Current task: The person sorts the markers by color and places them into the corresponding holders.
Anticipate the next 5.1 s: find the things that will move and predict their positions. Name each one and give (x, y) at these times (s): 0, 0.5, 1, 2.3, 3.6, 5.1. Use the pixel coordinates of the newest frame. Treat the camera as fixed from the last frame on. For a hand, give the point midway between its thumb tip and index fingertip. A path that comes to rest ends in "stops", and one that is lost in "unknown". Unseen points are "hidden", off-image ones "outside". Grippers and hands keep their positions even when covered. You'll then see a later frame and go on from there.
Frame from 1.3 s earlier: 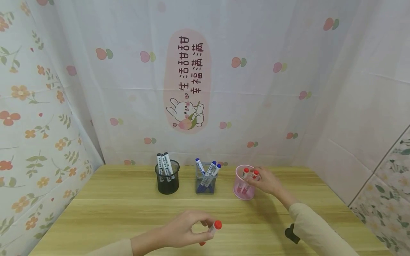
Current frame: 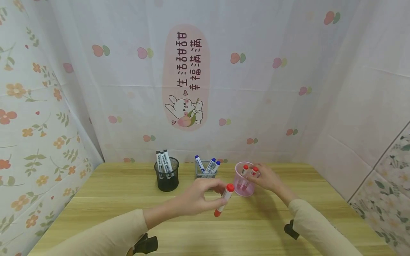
white marker with red cap: (224, 200) (225, 183) (228, 168) (239, 146) (247, 152) (241, 178)
left hand: (231, 198) (231, 181) (234, 165) (245, 141) (253, 148) (245, 157)

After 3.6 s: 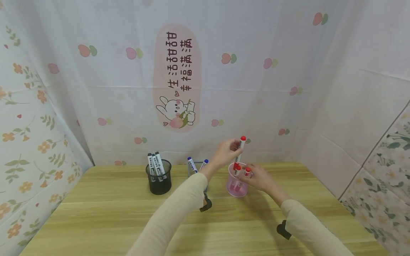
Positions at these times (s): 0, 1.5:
white marker with red cap: (240, 153) (234, 179)
left hand: (245, 148) (238, 158)

